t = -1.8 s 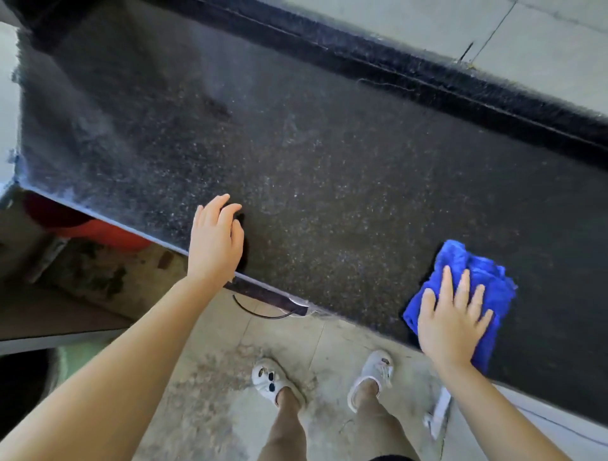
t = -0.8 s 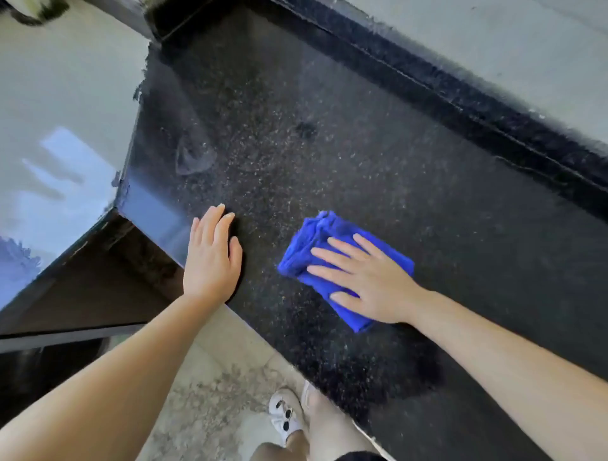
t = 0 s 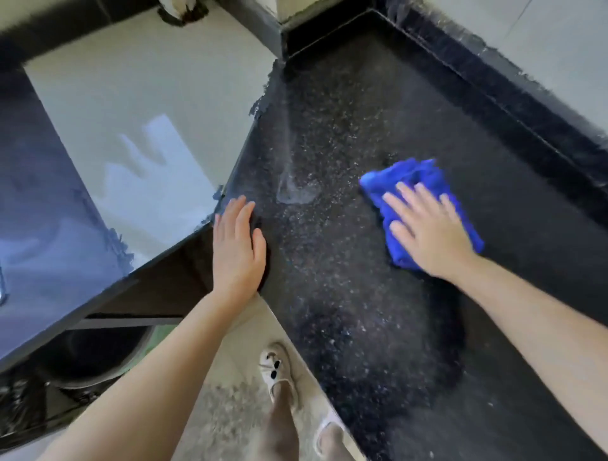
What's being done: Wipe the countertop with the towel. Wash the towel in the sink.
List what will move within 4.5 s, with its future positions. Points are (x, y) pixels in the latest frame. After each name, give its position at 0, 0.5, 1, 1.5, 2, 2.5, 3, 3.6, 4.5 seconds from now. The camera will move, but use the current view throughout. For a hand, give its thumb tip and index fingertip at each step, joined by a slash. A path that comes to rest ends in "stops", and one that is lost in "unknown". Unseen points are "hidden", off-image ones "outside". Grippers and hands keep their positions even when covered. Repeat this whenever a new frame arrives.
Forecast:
blue towel: (418, 211) (332, 162) (297, 184) (240, 290) outside outside outside outside outside
left hand: (255, 228)/(250, 203) (240, 190)/(238, 169) (244, 192)/(243, 173) (110, 366)/(129, 348) outside outside outside outside outside
right hand: (394, 224)/(389, 194) (315, 182)/(308, 160) (268, 197)/(275, 175) (215, 294)/(216, 279) outside outside outside outside outside

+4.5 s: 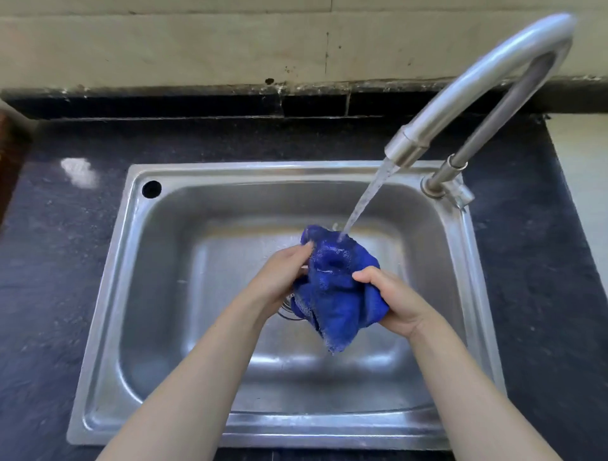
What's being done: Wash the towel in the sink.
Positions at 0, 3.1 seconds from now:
left hand: (317, 244)/(331, 256) (323, 218)/(338, 229)
right hand: (352, 276)/(330, 271) (328, 247)/(324, 251)

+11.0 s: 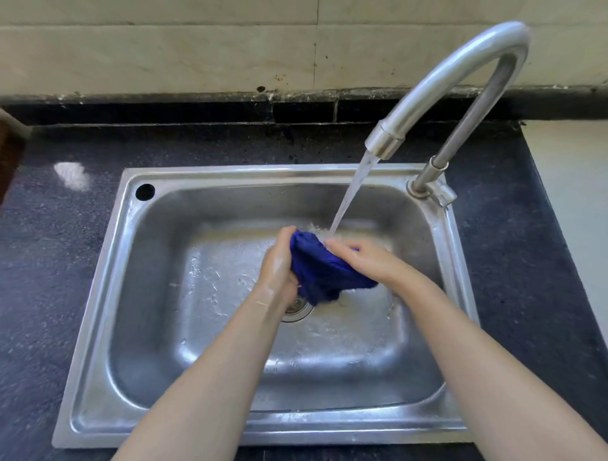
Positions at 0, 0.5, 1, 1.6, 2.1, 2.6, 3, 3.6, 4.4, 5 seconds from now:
blue towel: (325, 268) (308, 273) (317, 256) (329, 280) (320, 252) (322, 255) (327, 276) (313, 261) (328, 259) (332, 291)
right hand: (323, 239)/(337, 264) (277, 272)/(292, 293) (306, 233)/(312, 260) (331, 223)/(334, 247) (344, 200)/(321, 213) (338, 237)/(332, 242) (330, 223)/(336, 244) (319, 257)/(323, 274) (337, 248)/(342, 251) (317, 224)/(326, 250)

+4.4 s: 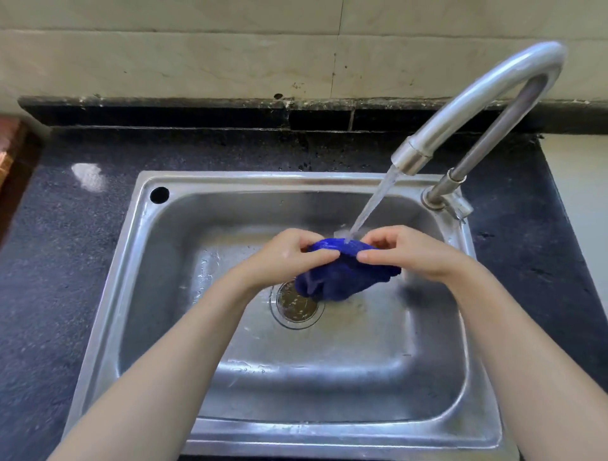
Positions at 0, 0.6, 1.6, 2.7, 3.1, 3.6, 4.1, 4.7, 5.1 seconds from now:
blue towel: (342, 270) (345, 302) (315, 315) (332, 303) (314, 289) (343, 291) (340, 291) (334, 283) (338, 295)
left hand: (339, 252)/(329, 268) (355, 239)/(356, 256) (314, 262)/(321, 264) (350, 267)/(350, 293) (294, 246)/(310, 258) (356, 241)/(368, 257) (332, 254)/(343, 267) (317, 248)/(327, 269) (339, 253)/(346, 261)
right hand: (351, 259)/(356, 262) (330, 233)/(340, 260) (313, 259)/(318, 283) (342, 237)/(356, 263) (347, 294)/(353, 303) (349, 219)/(346, 244) (334, 246)/(331, 243) (332, 246)/(336, 269) (331, 243)/(342, 264)

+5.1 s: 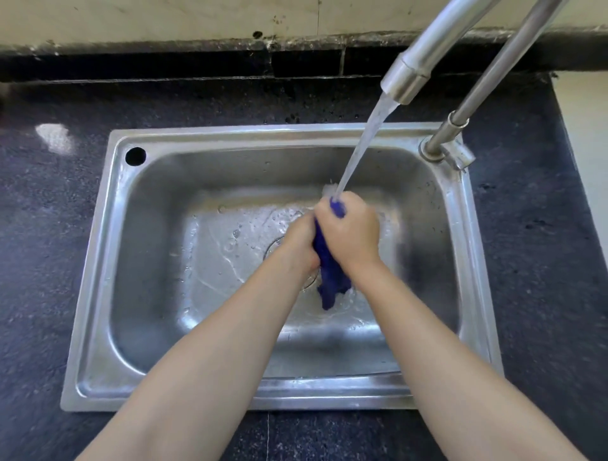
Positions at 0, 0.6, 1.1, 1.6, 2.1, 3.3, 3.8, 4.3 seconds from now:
blue towel: (331, 255) (336, 246) (320, 250) (318, 249) (317, 234) (336, 235) (334, 239) (335, 243)
left hand: (331, 213)/(339, 220) (323, 251)/(314, 259) (333, 225)/(337, 230) (310, 220)/(324, 227) (324, 201)/(334, 216) (290, 212)/(304, 221) unknown
right hand: (321, 200)/(333, 222) (326, 212)/(338, 219) (345, 191)/(335, 200) (324, 216)/(326, 224) (305, 209)/(314, 239) (343, 201)/(341, 197) (336, 190)/(337, 210) (349, 208)/(352, 226)

